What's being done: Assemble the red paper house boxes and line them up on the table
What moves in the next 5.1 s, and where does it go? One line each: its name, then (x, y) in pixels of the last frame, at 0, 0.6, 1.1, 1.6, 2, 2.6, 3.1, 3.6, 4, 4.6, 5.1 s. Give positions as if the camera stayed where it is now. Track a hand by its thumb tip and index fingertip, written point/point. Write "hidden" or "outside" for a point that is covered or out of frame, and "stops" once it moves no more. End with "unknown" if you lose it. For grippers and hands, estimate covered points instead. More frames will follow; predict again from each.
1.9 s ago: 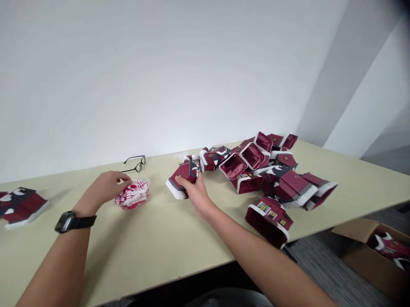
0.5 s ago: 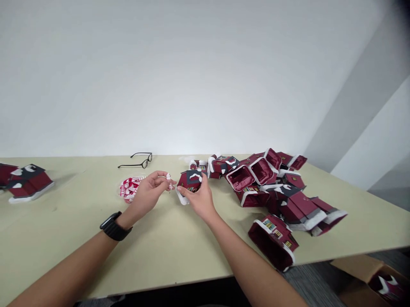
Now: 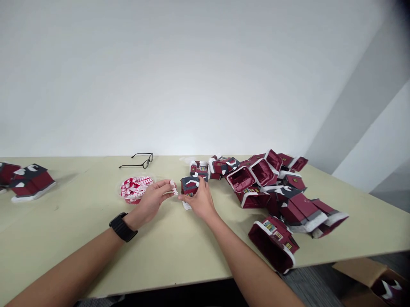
red paper house box: (190, 188) (189, 188) (185, 188) (185, 187) (184, 186) (185, 185) (184, 185) (186, 184) (185, 181) stops
right hand: (178, 197)/(195, 176) (180, 194)/(194, 181) (180, 195)/(191, 184) (180, 194)/(191, 183) (178, 193)/(191, 183) (178, 192)/(191, 183) (179, 192)/(190, 183) (181, 190)/(192, 180) (182, 191)/(191, 176) stops

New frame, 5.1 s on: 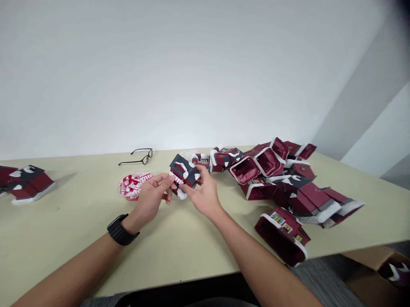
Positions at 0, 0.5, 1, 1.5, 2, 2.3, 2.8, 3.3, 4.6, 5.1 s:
red paper house box: (184, 174) (184, 174) (184, 175) (184, 175) (185, 174) (185, 174) (183, 179) (185, 180) (68, 249) outside
red and white striped paper awning: (177, 179) (177, 179) (176, 179) (176, 179) (176, 179) (176, 179) (174, 182) (175, 181) (61, 245) hidden
left hand: (176, 177)/(174, 186) (176, 176)/(174, 186) (176, 176)/(176, 192) (176, 177)/(177, 190) (177, 178)/(178, 190) (178, 178)/(178, 190) (176, 179)/(169, 193) (176, 177)/(176, 167) (58, 241)/(66, 217) (0, 227)/outside
right hand: (181, 184)/(190, 168) (181, 185)/(190, 168) (181, 185)/(190, 169) (182, 184)/(190, 168) (185, 184)/(190, 168) (185, 184)/(190, 169) (180, 189)/(186, 174) (176, 188)/(182, 172) (183, 181)/(184, 172) (179, 186)/(183, 176)

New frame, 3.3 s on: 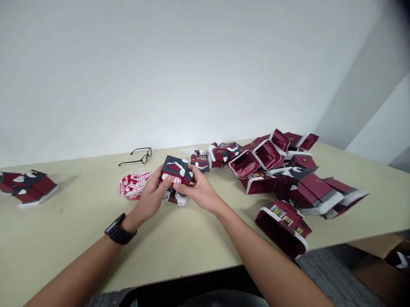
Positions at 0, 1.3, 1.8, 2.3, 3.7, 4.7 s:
red paper house box: (177, 177) (77, 242) outside outside stops
red paper house box: (200, 159) (200, 159) (200, 159) (200, 159) (202, 159) (191, 165)
red and white striped paper awning: (172, 179) (66, 245) hidden hidden hidden hidden
left hand: (173, 175)/(173, 165) (62, 242)/(69, 219) (8, 230)/(8, 232) unknown
right hand: (173, 186)/(180, 169) (180, 178)/(181, 169) (177, 184)/(181, 174) (178, 186)/(180, 174) (201, 162)/(209, 160) (194, 167)/(202, 164)

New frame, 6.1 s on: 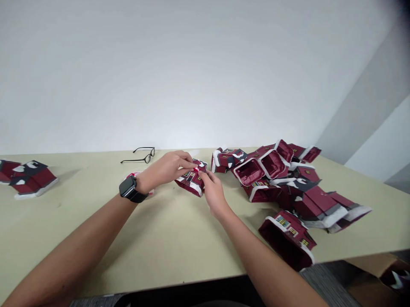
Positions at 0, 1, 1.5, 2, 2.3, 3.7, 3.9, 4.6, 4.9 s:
red paper house box: (192, 178) (189, 181) (99, 239) outside stops
red paper house box: (225, 159) (225, 159) (225, 159) (225, 159) (225, 159) (203, 167) (200, 171) stops
red and white striped paper awning: (195, 171) (187, 177) (87, 243) hidden hidden hidden hidden hidden hidden
left hand: (193, 168)/(198, 172) (191, 182)/(196, 168) (89, 244)/(109, 215) outside (118, 191)/(115, 198) (152, 165)/(147, 169) (140, 179)/(139, 178) (137, 177)/(135, 180) (137, 170)/(136, 174)
right hand: (199, 170)/(196, 171) (188, 179)/(192, 169) (199, 172)/(200, 167) (194, 175)/(196, 172) (193, 177)/(193, 175) (199, 173)/(201, 169) (197, 175)/(198, 170) stops

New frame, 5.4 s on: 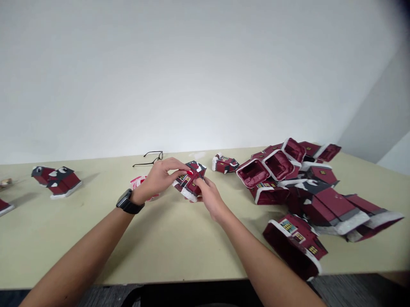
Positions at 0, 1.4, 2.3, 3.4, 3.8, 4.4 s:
red paper house box: (191, 180) (189, 184) (183, 185) (62, 231) outside outside
left hand: (187, 170)/(192, 172) (184, 178)/(189, 178) (185, 177)/(190, 169) (58, 227)/(69, 206) outside (213, 163)/(212, 158)
right hand: (194, 178)/(190, 179) (192, 181)/(189, 185) (183, 182)/(184, 177) (199, 171)/(194, 173) (198, 172)/(194, 173) (214, 171)/(214, 169)

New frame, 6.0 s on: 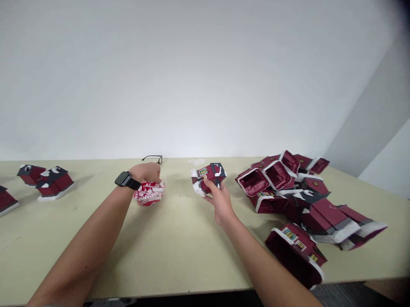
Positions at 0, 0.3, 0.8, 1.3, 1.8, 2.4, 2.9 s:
red paper house box: (209, 178) (207, 179) (198, 187) (195, 187) (197, 184) (196, 184) (159, 230)
red and white striped paper awning: hidden hidden (198, 178) (201, 180) (199, 176) (196, 177) (154, 227)
left hand: (157, 184)/(153, 179) (156, 180)/(156, 178) (199, 179)/(202, 183) (195, 177)/(202, 182) (202, 174)/(205, 171) (202, 176)/(203, 175) (158, 228)/(165, 204)
right hand: (206, 179)/(207, 176) (205, 179)/(206, 177) (198, 183)/(198, 179) (199, 182)/(196, 178) (202, 178)/(200, 173) (200, 178)/(199, 173) (213, 173)/(204, 175)

